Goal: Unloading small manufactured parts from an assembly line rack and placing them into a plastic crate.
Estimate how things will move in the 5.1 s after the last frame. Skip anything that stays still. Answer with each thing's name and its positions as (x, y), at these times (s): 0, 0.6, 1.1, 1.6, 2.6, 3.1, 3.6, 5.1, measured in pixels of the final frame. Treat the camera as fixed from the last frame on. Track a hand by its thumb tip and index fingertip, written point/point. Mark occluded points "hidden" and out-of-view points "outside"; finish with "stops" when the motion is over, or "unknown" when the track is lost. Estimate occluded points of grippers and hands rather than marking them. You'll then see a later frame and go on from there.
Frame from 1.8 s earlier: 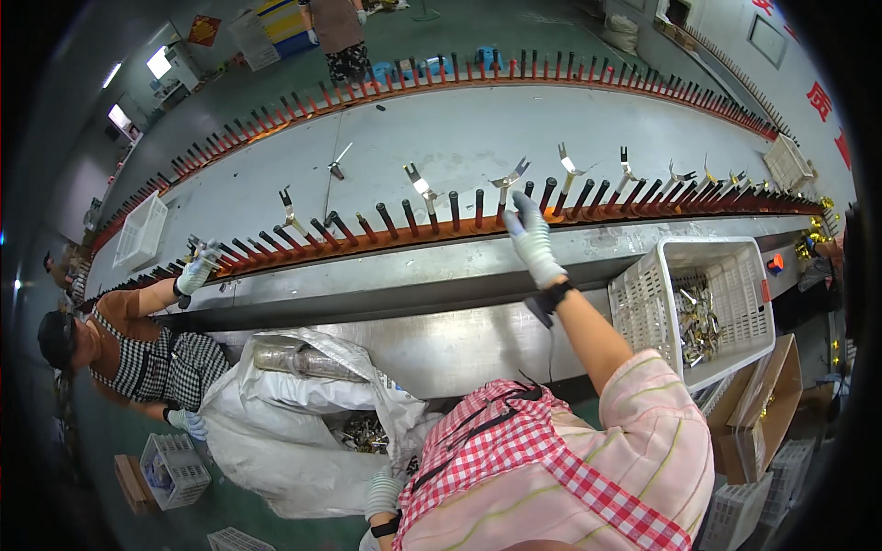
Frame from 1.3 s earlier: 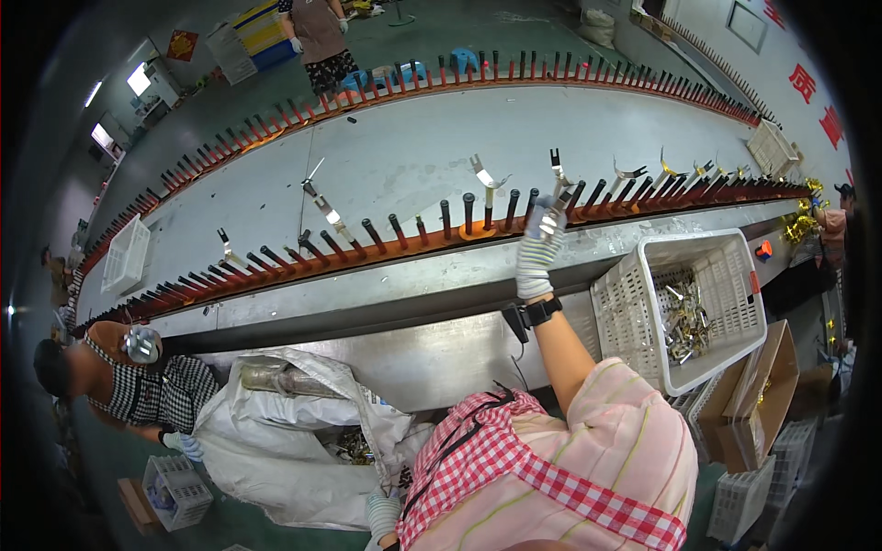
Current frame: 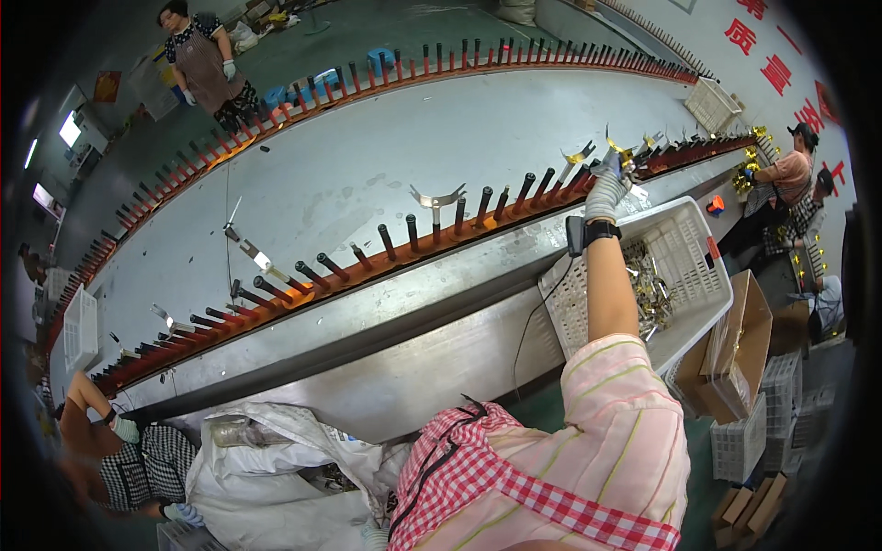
white woven sack: (289, 479) (320, 483) (345, 516) (340, 545) (391, 523) (465, 479) (500, 450) (688, 354)
bunch of forked metal brackets: (616, 161) (618, 145) (638, 110) (389, 514) hidden hidden hidden hidden
bunch of forked metal brackets: hidden hidden hidden hidden (647, 97) (655, 73) (713, 100) (726, 95)
left hand: (382, 495)/(366, 486) (430, 514)/(410, 507) (471, 512)/(455, 510) (497, 523)/(482, 524) (550, 509)/(511, 504) (604, 466)/(570, 465) (602, 451)/(570, 449) (738, 348)/(718, 352)
right hand: (622, 154)/(615, 158) (615, 138)/(618, 134) (624, 115)/(623, 107) (495, 512)/(424, 504) (641, 135)/(634, 129) (652, 85)/(643, 79) (712, 106)/(708, 105) (716, 91)/(715, 92)

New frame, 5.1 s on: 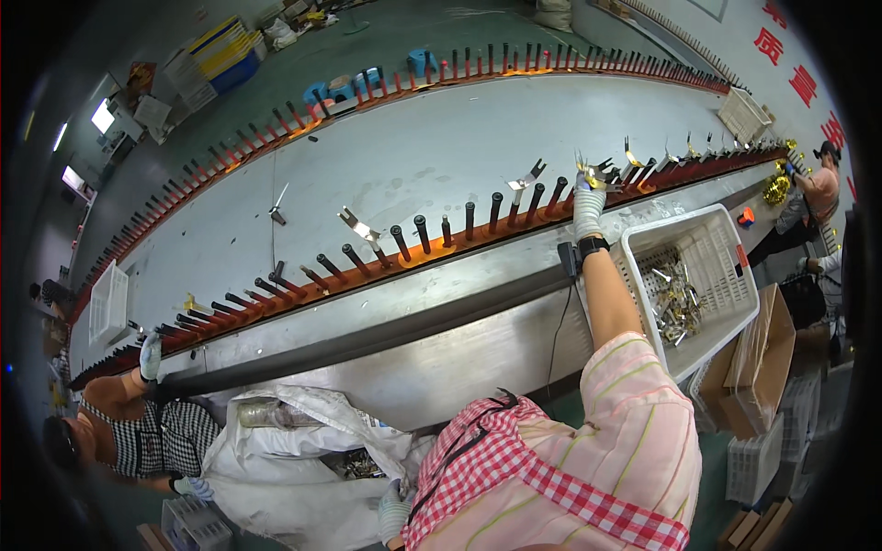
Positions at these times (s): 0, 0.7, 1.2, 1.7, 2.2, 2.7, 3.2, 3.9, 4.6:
white woven sack: (306, 466) (327, 500) (363, 490) (398, 477) (447, 468) (530, 426) (562, 411) (598, 390) (650, 359)
bunch of forked metal brackets: (594, 174) (411, 436) hidden hidden hidden hidden hidden hidden hidden
bunch of forked metal brackets: hidden hidden hidden (639, 157) (642, 149) (670, 124) (718, 148) (683, 126) (742, 123)
left hand: (414, 493)/(396, 483) (475, 489)/(451, 487) (510, 480)/(483, 477) (519, 475)/(498, 468) (564, 454)/(540, 450) (624, 414)/(599, 415) unknown
right hand: (577, 169)/(579, 170) (454, 426)/(422, 406) (532, 307)/(521, 297) (580, 242)/(578, 232) (633, 162)/(634, 156) (660, 132)/(656, 126) (712, 145)/(709, 142) (675, 133)/(672, 127) (739, 127)/(732, 118)

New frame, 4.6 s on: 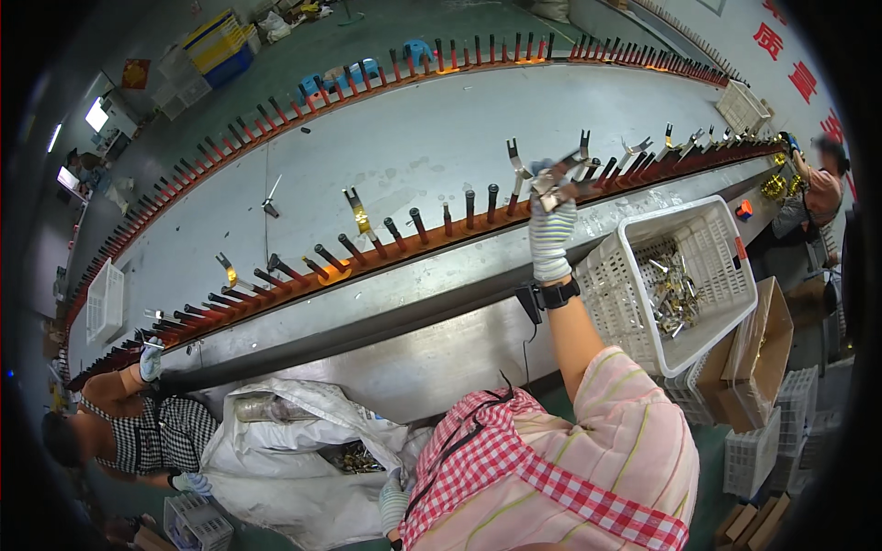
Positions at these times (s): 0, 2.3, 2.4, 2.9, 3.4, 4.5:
white woven sack: (306, 463) (488, 431) (498, 426) (547, 398) (592, 396) (642, 409)
bunch of forked metal brackets: (557, 176) (684, 132) (702, 129) (738, 158) (714, 140) hidden
left hand: (412, 481)/(398, 474) (585, 429)/(561, 429) unknown
right hand: (548, 185)/(546, 166) (679, 132)/(664, 123) (691, 130)/(679, 119) (727, 149)/(725, 151) (702, 142)/(703, 134) (718, 217)/(707, 213)

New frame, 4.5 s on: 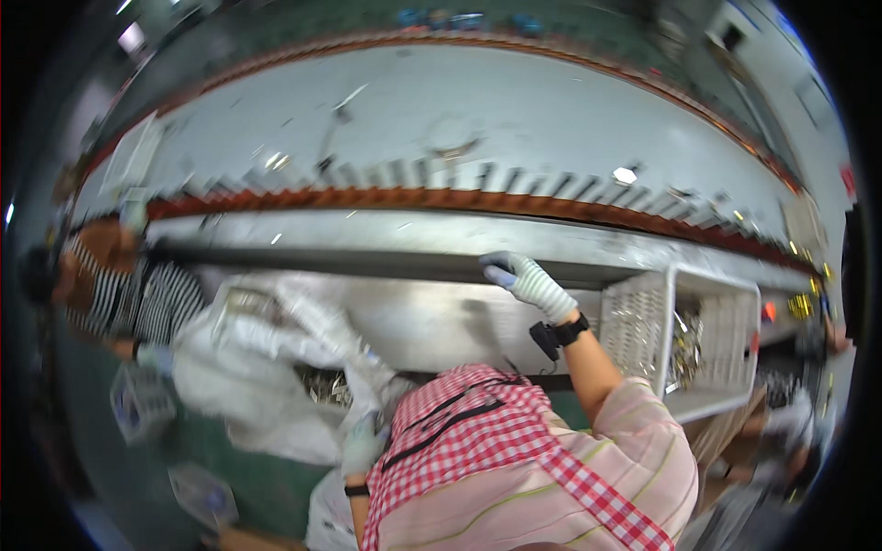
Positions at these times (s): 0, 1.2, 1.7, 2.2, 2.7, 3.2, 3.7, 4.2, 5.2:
white woven sack: (278, 369) (375, 382) (412, 386) (469, 393) (518, 387) (559, 386) (611, 382) (640, 381) (701, 400)
bunch of forked metal brackets: hidden (739, 182) (742, 195) (730, 186) (785, 200) (778, 204) (782, 199) (814, 226) (817, 223)
left hand: (388, 427)/(375, 414) (482, 431)/(464, 420) (519, 428)/(502, 418) (565, 425)/(549, 417) (601, 422)/(581, 413) (630, 419)/(613, 411) (666, 410)/(649, 405) (686, 407)/(669, 401) (734, 413)/(723, 410)
right hand: (490, 272)/(486, 261) (732, 186)/(735, 177) (734, 199)/(734, 194) (724, 185)/(723, 182) (779, 199)/(785, 196) (773, 202)/(773, 202) (777, 192)/(774, 193) (809, 222)/(808, 223) (794, 235)/(791, 230)

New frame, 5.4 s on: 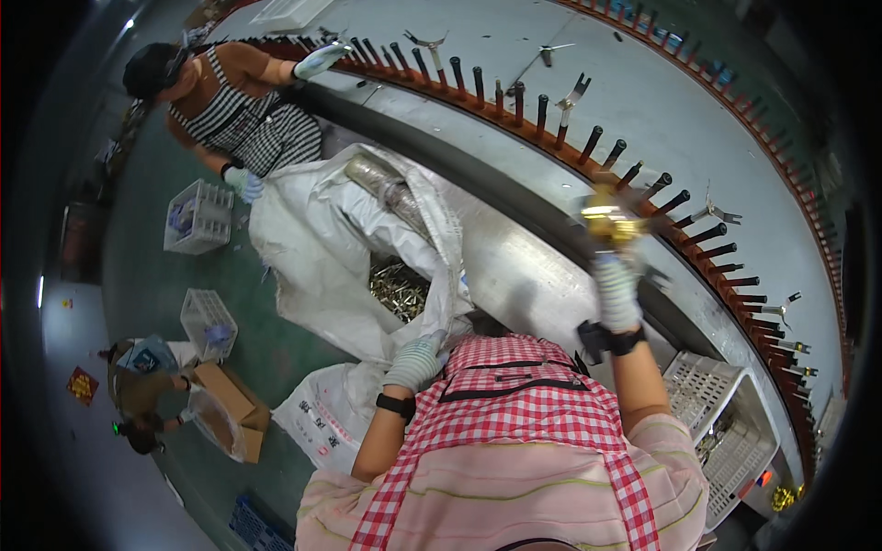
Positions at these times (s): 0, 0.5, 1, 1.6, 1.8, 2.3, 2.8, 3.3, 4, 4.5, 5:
white woven sack: (358, 255) (353, 263) (381, 275) (408, 301) (435, 320) (491, 354) (540, 387) (581, 413) (630, 444) (663, 460) (683, 473)
bunch of forked metal brackets: hidden hidden (803, 326) (797, 302) (799, 301) (834, 375) (825, 367) hidden hidden hidden hidden
left hand: (447, 353)/(441, 335) (454, 369)/(447, 353) (462, 378)/(458, 358) (485, 399)/(478, 382) (509, 415)/(498, 399) (547, 440)/(539, 421) (587, 461)/(577, 443) (611, 477)/(601, 460) (646, 495)/(639, 479) (668, 504)/(662, 491) (683, 513)/(677, 500)
right hand: (577, 255)/(570, 243) (553, 299)/(552, 268) (673, 310)/(684, 300) (787, 310)/(792, 308) (793, 302)/(795, 296) (831, 376)/(835, 372) (821, 366)/(824, 363) unknown

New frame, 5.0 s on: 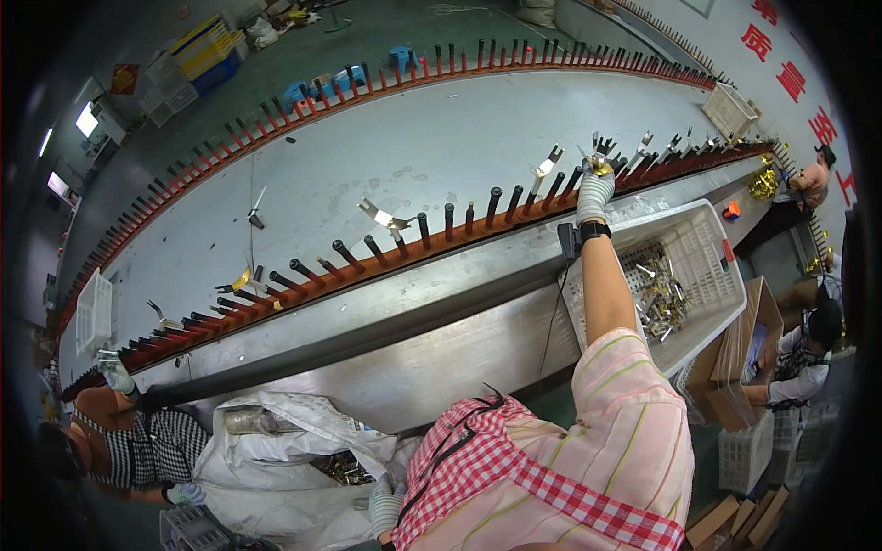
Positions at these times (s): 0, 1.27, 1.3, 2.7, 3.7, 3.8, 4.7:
white woven sack: (298, 468) (339, 510) (338, 517) (448, 506) (575, 446) (585, 440) (662, 386)
bunch of forked metal brackets: (599, 158) (438, 419) (424, 476) hidden hidden hidden hidden
bunch of forked metal brackets: hidden hidden hidden (666, 137) (723, 137) (726, 138) (755, 136)
left hand: (401, 485)/(387, 479) (495, 493)/(475, 484) (495, 495)/(473, 486) (580, 479)/(553, 474) (657, 421)/(633, 423) unknown
right hand: (584, 159)/(593, 157) (526, 378)/(486, 363) (491, 459)/(439, 439) (666, 147)/(663, 141) (722, 142)/(719, 142) (724, 137)/(719, 137) (752, 135)/(750, 132)

